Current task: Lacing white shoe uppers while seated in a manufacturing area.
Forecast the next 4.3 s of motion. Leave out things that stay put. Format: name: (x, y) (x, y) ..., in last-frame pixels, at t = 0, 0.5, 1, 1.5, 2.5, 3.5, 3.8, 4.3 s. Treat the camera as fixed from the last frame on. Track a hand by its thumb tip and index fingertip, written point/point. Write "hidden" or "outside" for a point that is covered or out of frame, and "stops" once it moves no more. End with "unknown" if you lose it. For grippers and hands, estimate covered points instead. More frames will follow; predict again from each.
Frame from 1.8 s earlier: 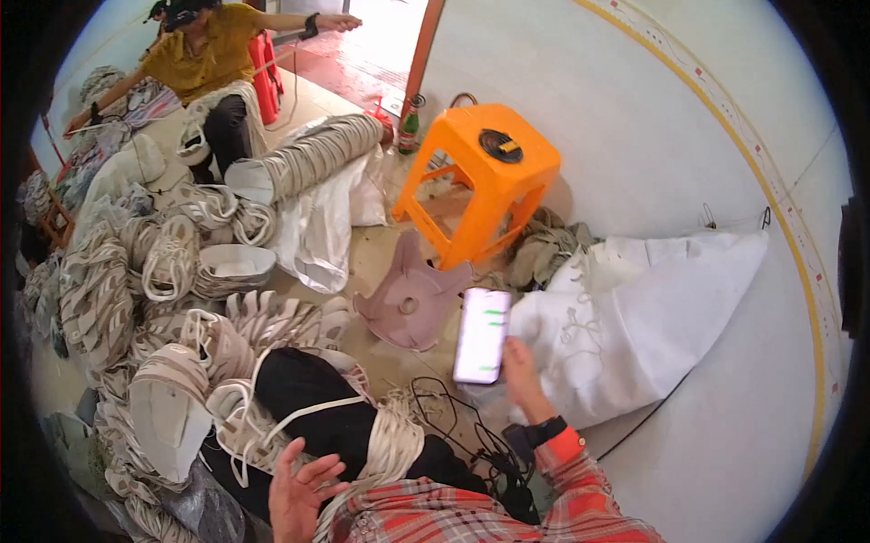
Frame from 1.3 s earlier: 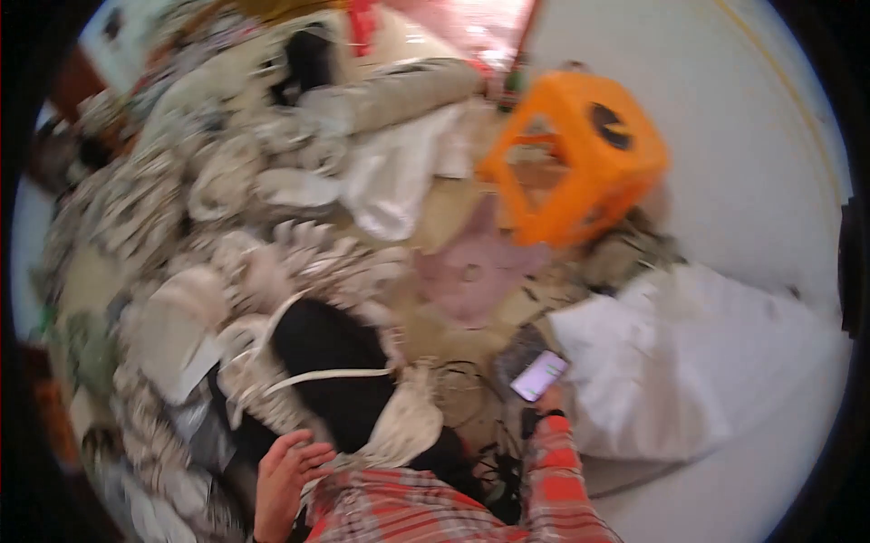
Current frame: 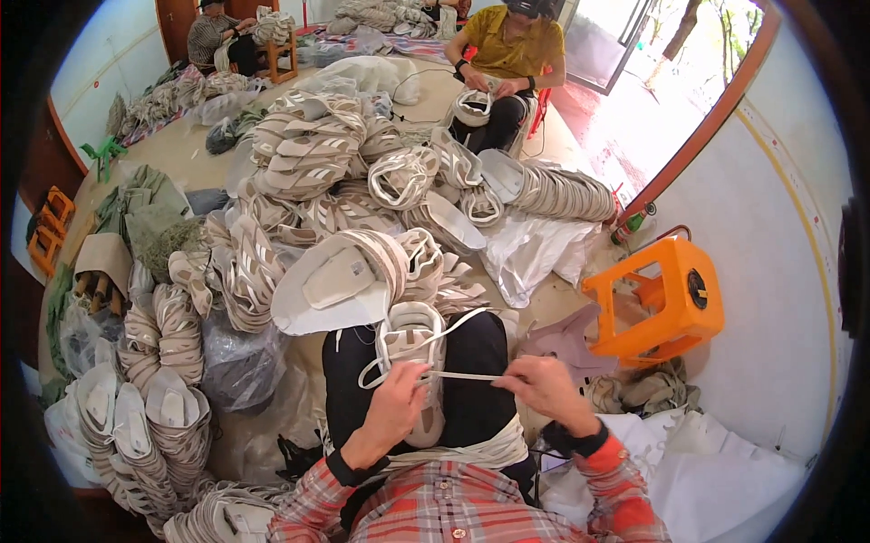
white shoelace: (465, 376) (554, 416) (549, 383) (430, 377) (427, 368) (259, 365) (277, 415) (381, 390)
left hand: (428, 386)/(428, 368) (427, 434)/(432, 429) (464, 474)/(463, 468) (414, 392)/(410, 370) (418, 363)/(420, 367) (107, 350)/(107, 337) (154, 368)/(159, 354) (366, 392)/(372, 391)
right hand: (499, 382)/(509, 379) (655, 396)/(658, 392) (594, 334)/(583, 327) (443, 380)/(443, 376) (437, 373)/(441, 368) (443, 364)/(436, 360) (388, 420)/(383, 408) (396, 331)/(398, 317)

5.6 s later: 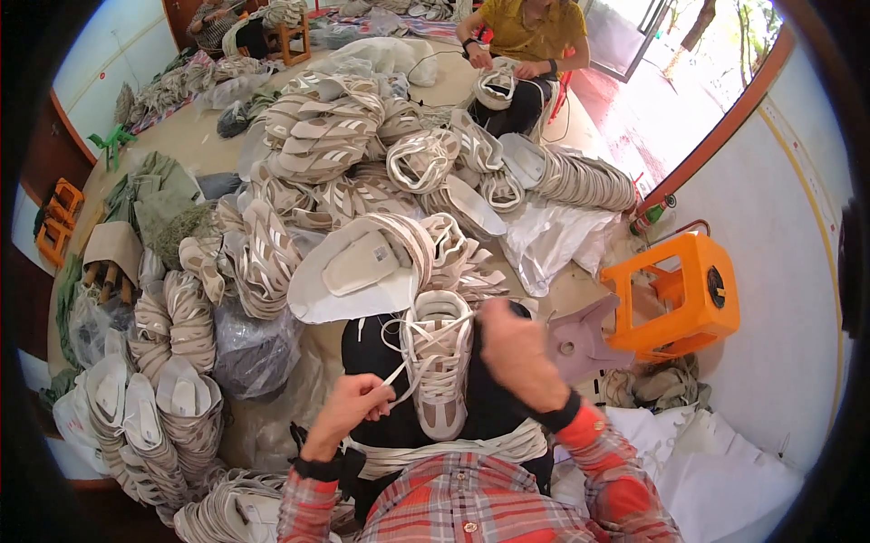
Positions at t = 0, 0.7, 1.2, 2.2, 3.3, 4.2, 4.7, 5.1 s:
white shoelace: (400, 373) (443, 331) (488, 320) (490, 401) (500, 377) (421, 355) (441, 350) (443, 319)
left hand: (384, 385)/(387, 394) (384, 393)/(400, 391) (380, 372)/(393, 357) (461, 387)/(479, 372) (449, 341)/(452, 338) (379, 373)/(380, 373) (450, 345)/(451, 334) (447, 320)/(448, 327)
right hand: (478, 334)/(480, 325) (520, 289)/(512, 284) (616, 267)/(606, 263) (539, 343)/(537, 335) (464, 362)/(466, 349) (488, 396)/(492, 389) (466, 389)/(465, 380) (476, 330)/(473, 323)

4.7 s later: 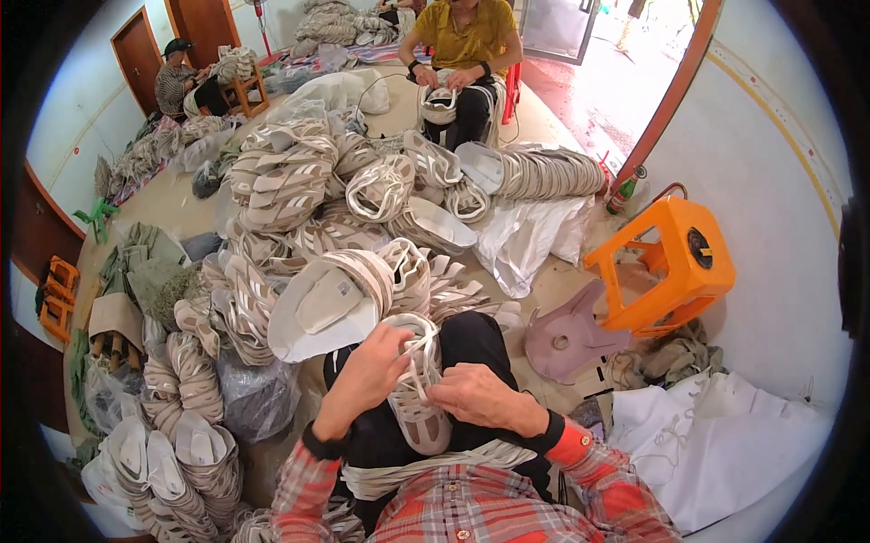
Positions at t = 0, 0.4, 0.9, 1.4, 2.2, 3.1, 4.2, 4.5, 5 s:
white and beige shoe upper: (416, 383) (413, 390) (413, 390) (413, 390) (424, 381) (419, 349) hidden hidden hidden
white and beige shoe upper: hidden hidden hidden hidden hidden (337, 360) (421, 393) (425, 392) (431, 394)
white shoelace: (417, 369) (409, 341) (401, 373) (411, 381) (424, 384) hidden hidden hidden hidden
stack of nested shoe uppers: (333, 301) (333, 301) (333, 301) (333, 301) (343, 297) (362, 291) (341, 299) stops
left hand: (410, 364)/(410, 354) (400, 342)/(404, 348) (394, 386)/(395, 372) (406, 391)/(413, 379) (288, 301)/(272, 288) (299, 358)/(298, 343) (409, 371)/(411, 357) (419, 373)/(417, 353) (431, 364)/(416, 352)
right hand: (435, 403)/(433, 395) (421, 348)/(418, 341) (395, 386)/(382, 371) (407, 396)/(396, 379) (426, 339)/(415, 320) (340, 318)/(338, 320) (448, 358)/(445, 355) (444, 354)/(436, 344) (460, 370)/(455, 362)

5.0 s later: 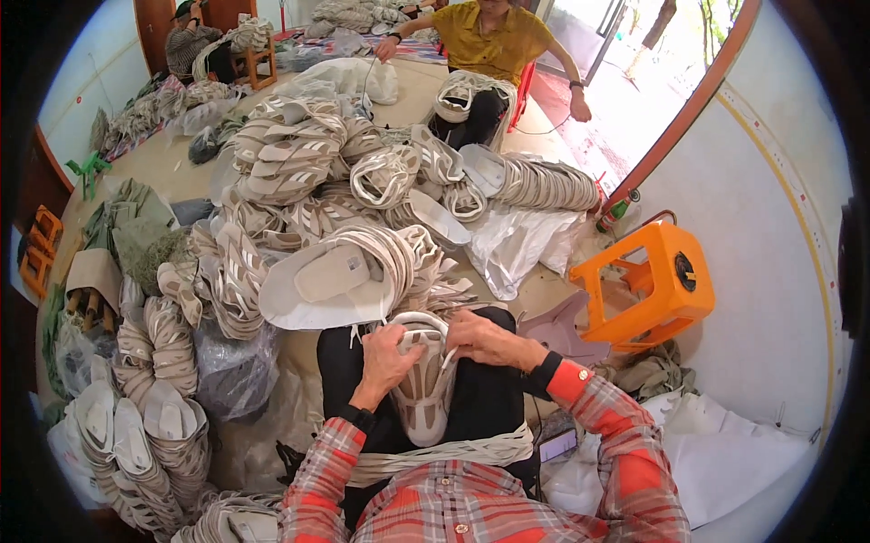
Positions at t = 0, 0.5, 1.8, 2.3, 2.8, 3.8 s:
white shoelace: hidden hidden (429, 450) (375, 421) (397, 436) (420, 404)
left hand: (425, 351)/(410, 338) (395, 355)/(389, 339) (342, 454)/(342, 445) unknown
right hand: (456, 359)/(452, 351) (405, 337)/(408, 324) (503, 443)/(495, 445) (569, 367)/(568, 364) (590, 369)/(587, 361) (440, 400)/(441, 399)

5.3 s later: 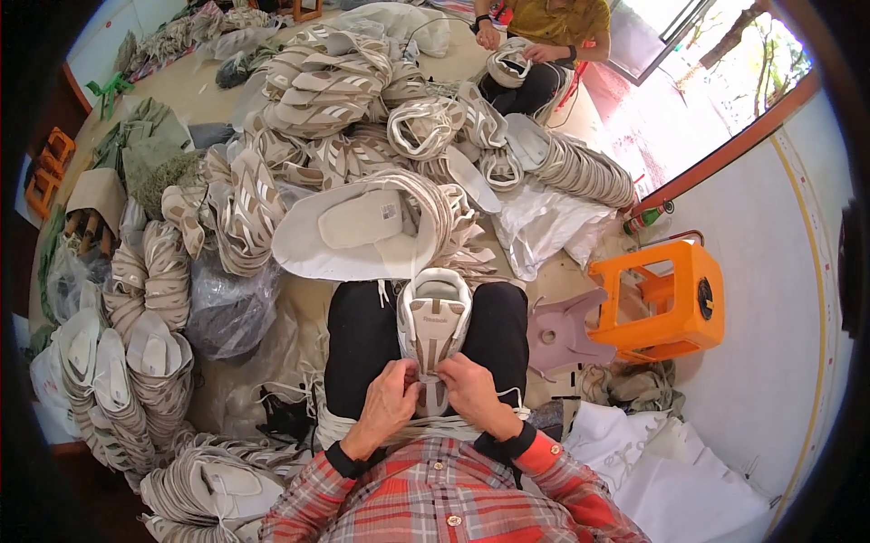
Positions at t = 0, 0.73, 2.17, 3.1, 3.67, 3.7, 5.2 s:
white and beige shoe upper: (434, 337) (436, 337) (443, 334) (443, 334) (443, 334) (443, 334) (439, 362)
white shoelace: (430, 379) (428, 376) (419, 378) (456, 368) (443, 374) (443, 374) (650, 369)
left hand: (417, 383)/(413, 366) (421, 382)/(416, 368) (199, 367)/(199, 341) (377, 372)/(374, 375) (437, 377)/(445, 366) (437, 378)/(445, 366) (443, 407)/(443, 401)
right hand: (447, 377)/(442, 371) (438, 372)/(446, 364) (569, 388)/(555, 376) (548, 328)/(539, 321) (457, 366)/(452, 358) (456, 367)/(452, 359) (756, 355)/(746, 333)

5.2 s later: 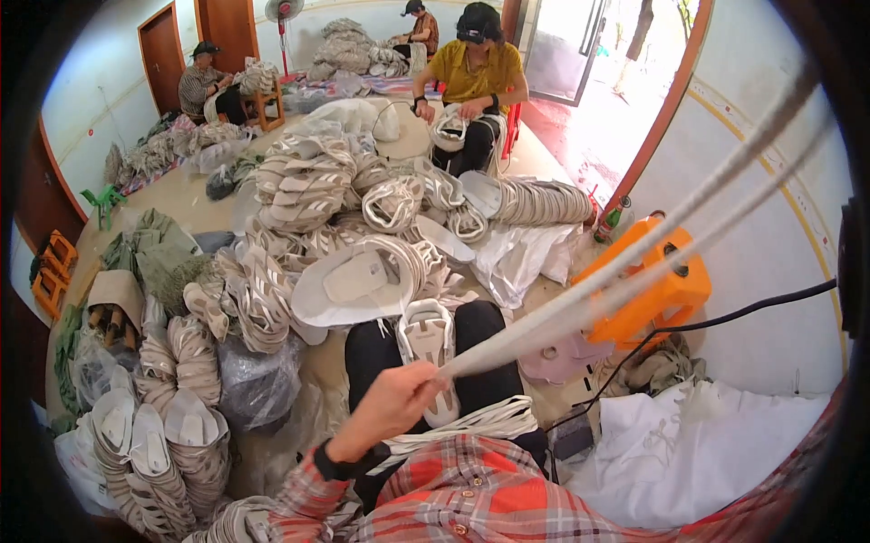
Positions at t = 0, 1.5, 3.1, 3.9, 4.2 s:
white shoelace: (585, 301) (499, 393) (312, 315) (364, 405) (362, 433)
left hand: (437, 384)/(438, 381) (437, 383)/(431, 387) (116, 297)/(117, 292) (259, 448)/(265, 454) (221, 465)/(222, 465)
right hand: (690, 256)/(671, 245) (456, 399)/(456, 394) (411, 351)/(419, 361) (454, 361)/(466, 362) (499, 380)/(508, 379)

